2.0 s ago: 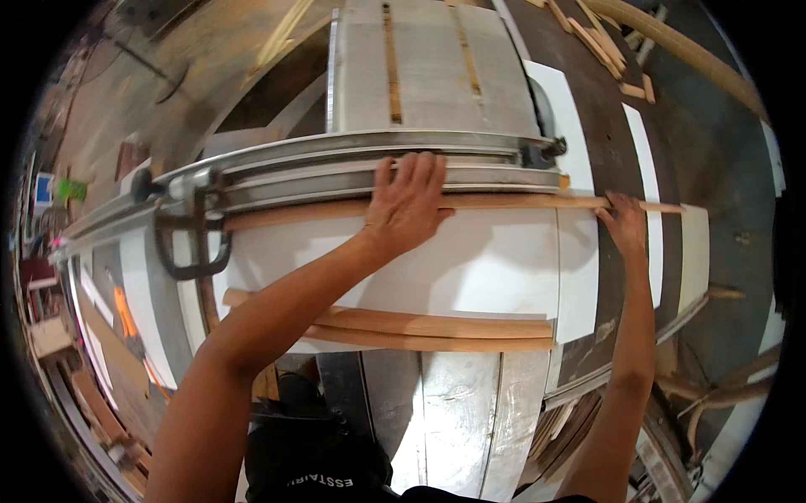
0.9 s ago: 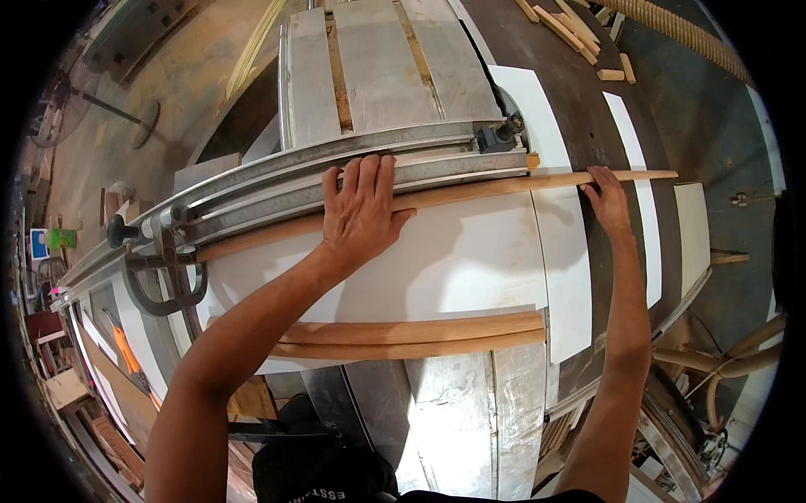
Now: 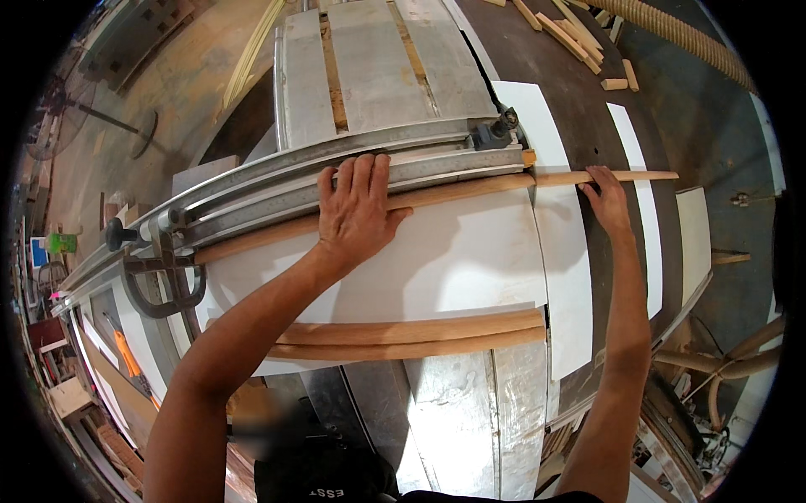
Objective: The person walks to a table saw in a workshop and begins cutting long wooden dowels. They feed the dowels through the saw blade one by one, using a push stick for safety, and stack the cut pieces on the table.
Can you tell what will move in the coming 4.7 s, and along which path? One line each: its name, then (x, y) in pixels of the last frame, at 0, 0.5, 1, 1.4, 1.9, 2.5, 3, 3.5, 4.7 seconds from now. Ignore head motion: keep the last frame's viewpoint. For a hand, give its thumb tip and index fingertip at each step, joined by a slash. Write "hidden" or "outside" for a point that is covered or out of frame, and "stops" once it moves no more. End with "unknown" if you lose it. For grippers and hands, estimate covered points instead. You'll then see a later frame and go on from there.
half-round wooden dowel: (371, 206) (362, 207) (357, 205) (363, 206) (375, 303) (383, 311) stops
half-round wooden dowel: (607, 177) (614, 207) (617, 228) (615, 243) (446, 226) (402, 215) (384, 210) (382, 206) (394, 203)
sliding saw table with crosscut fence: (393, 264) (382, 269) (375, 271) (362, 274) (353, 274) (353, 274) (353, 274) (364, 266) (373, 260)
left hand: (405, 213)/(386, 157) (403, 210)/(384, 157) (404, 210)/(383, 156) (410, 247)/(403, 200) (423, 374)/(423, 317) (359, 239)/(334, 172) (357, 225)/(337, 176) (342, 231)/(319, 178) (340, 226)/(320, 177)
right hand: (585, 186)/(591, 168) (595, 217)/(602, 195) (601, 241)/(602, 221) (605, 250)/(608, 226) (382, 239)/(383, 215) (487, 196)/(482, 208) (464, 190)/(455, 195) (450, 189)/(468, 190) (443, 187)/(446, 195)

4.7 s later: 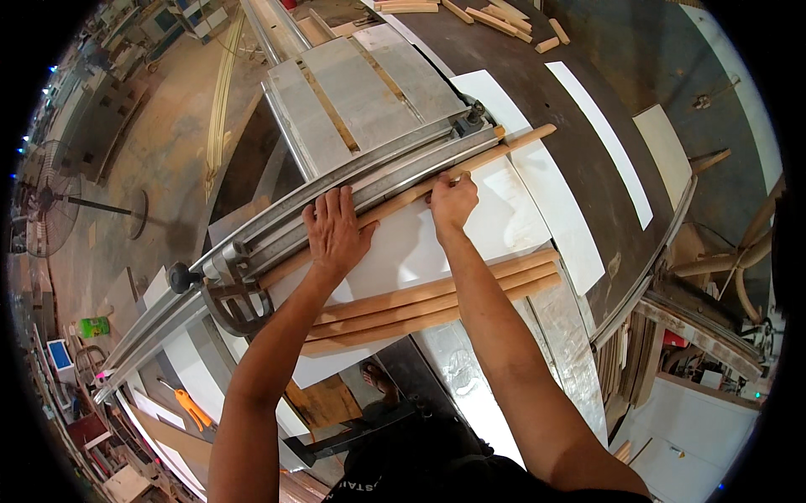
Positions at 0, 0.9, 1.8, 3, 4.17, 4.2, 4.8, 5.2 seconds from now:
half-round wooden dowel: (428, 290) (428, 290) (436, 295) (530, 426) (533, 440) (532, 442) stops
half-round wooden dowel: (409, 196) (386, 205) (431, 291) (534, 432) (536, 447) (535, 450) (535, 455) (532, 456)
pair of half-round wooden dowels: (432, 312) (432, 312) (440, 319) (527, 451) (535, 484) (534, 486) (539, 497) (539, 497)
left hand: (372, 224)/(348, 187) (369, 220)/(345, 189) (427, 353)/(426, 298) (512, 459)/(534, 437) (510, 470)/(532, 456) (510, 472)/(532, 457) (514, 469)/(537, 453) (511, 480)/(533, 465)
right hand: (443, 175)/(448, 181) (438, 174)/(444, 176) (514, 260)/(539, 257) (466, 474)/(474, 468) (492, 499)/(494, 497) (494, 501)/(496, 499) (473, 491)/(469, 486) (462, 496)/(456, 485)

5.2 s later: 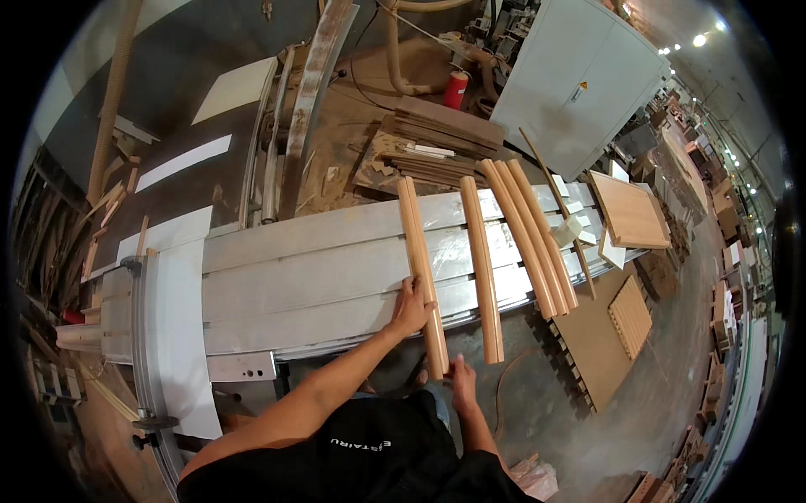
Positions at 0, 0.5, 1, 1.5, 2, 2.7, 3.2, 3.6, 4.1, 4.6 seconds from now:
half-round wooden dowel: (423, 274) (477, 264) (488, 249) (484, 245) (481, 242) (480, 244) hidden hidden hidden hidden
half-round wooden dowel: (417, 274) (473, 264) (484, 249) (480, 245) (478, 242) (475, 247) hidden hidden hidden hidden
pair of half-round wooden dowels: (484, 269) (498, 263) (504, 249) (492, 242) (492, 242) (492, 242) hidden hidden hidden hidden
group of rounded wooden dowels: (531, 235) (531, 235) (531, 235) (531, 235) (530, 234) (513, 229) hidden hidden hidden hidden
left hand: (434, 302)/(420, 274) (489, 292)/(474, 265) (497, 274)/(484, 249) (490, 263)/(476, 234) (490, 258)/(475, 229) (486, 272)/(462, 248) (378, 413)/(377, 413) (378, 475)/(387, 474) (471, 488)/(476, 478) (516, 491)/(515, 482)
right hand: (457, 358)/(451, 359) (534, 348)/(511, 341) (547, 324)/(531, 314) (572, 318)/(566, 323) (573, 284)/(582, 287) (544, 257)/(557, 251) (388, 355)/(381, 344) (349, 448)/(341, 439) outside/(370, 498) outside/(404, 499)

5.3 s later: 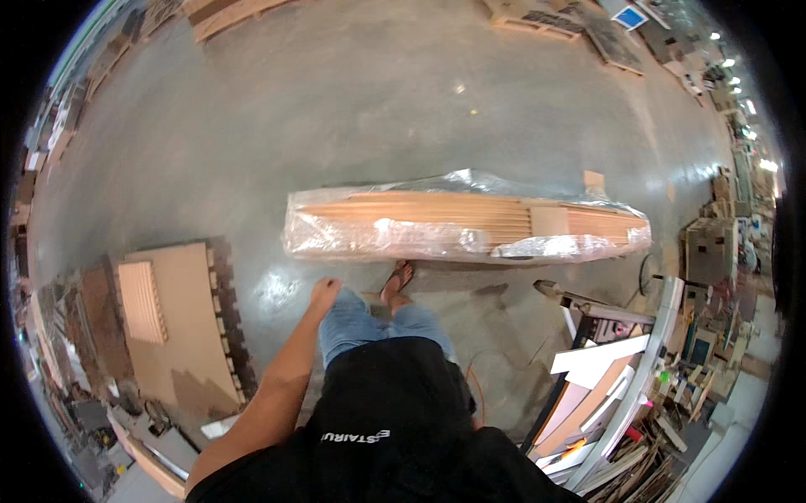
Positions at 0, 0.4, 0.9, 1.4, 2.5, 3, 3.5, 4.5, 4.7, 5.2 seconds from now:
long wooden dowel: hidden hidden (373, 205) (377, 211) (406, 260) (467, 244) (543, 410) (520, 497) (520, 492) (529, 483)
left hand: (338, 282)/(336, 287) (357, 245)/(354, 246) (319, 221)/(311, 210) (303, 212)/(292, 210) (157, 328)/(149, 325) (235, 298)/(228, 273) (353, 323)/(344, 312) (549, 464)/(553, 458) (565, 440)/(570, 434) (602, 370)/(611, 368)
right hand: (463, 381)/(464, 379) (481, 349)/(482, 351) (364, 212)/(368, 199) (364, 215)/(370, 207) (411, 266)/(416, 262) (421, 255)/(423, 244) (541, 404)/(554, 401) outside outside outside

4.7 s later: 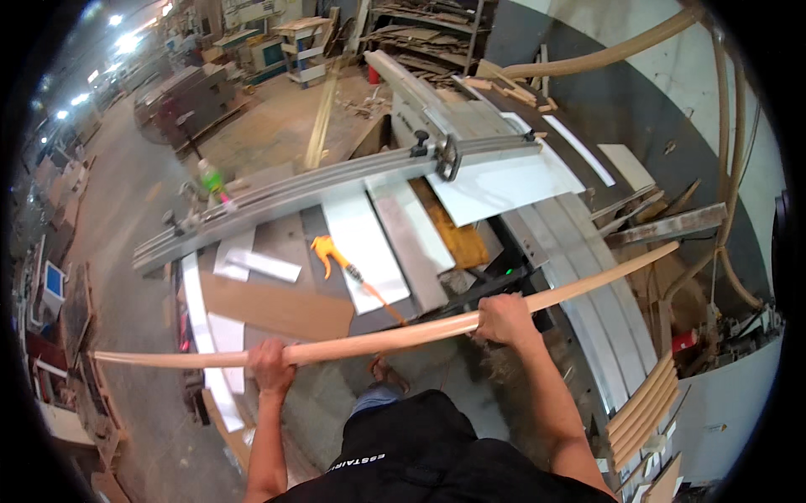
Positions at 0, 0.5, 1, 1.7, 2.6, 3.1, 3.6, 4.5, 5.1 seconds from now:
long wooden dowel: (403, 336) (411, 282) (425, 240) (457, 219) (440, 193) (440, 190) (437, 184) (437, 188) (442, 181)
metal fence flip stop: (448, 157) (448, 157) (448, 157) (435, 138) (433, 127) stops
left hand: (294, 346)/(282, 352) (233, 316)/(224, 309) (427, 221)/(413, 203) (448, 116)/(424, 107) (459, 200)/(453, 184) (455, 197)/(446, 190) (454, 185)/(448, 160) stops
right hand: (473, 333)/(489, 318) (484, 277)/(498, 262) (450, 236)/(453, 227) (502, 210)/(506, 200) (475, 189)/(481, 179) (488, 188)/(489, 179) (489, 182)/(496, 170) (524, 168)/(523, 172) (520, 166)/(519, 171)

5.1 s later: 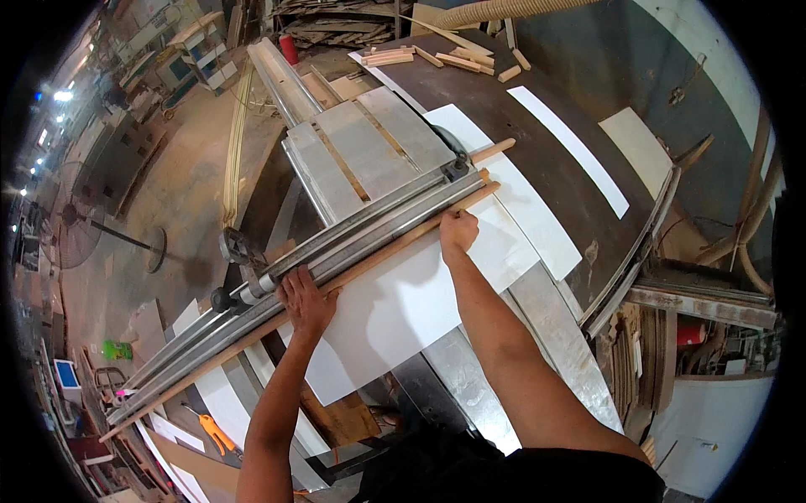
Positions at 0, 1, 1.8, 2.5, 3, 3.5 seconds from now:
long wooden dowel: (306, 302) (308, 296) (303, 295) (297, 300) (301, 302) (273, 328)
sliding saw table with crosscut fence: (403, 292) (404, 278) (405, 275) (400, 287) (397, 292) (390, 296)
left hand: (335, 290)/(304, 266) (335, 286)/(304, 261) (332, 285)/(303, 262) (335, 282)/(304, 263) (341, 283)/(312, 264) (343, 327)/(313, 316)
right hand: (453, 210)/(453, 217) (451, 207)/(449, 214) (444, 205)/(443, 211) (443, 201)/(442, 207) (454, 206)/(453, 213) (475, 193)/(477, 200)

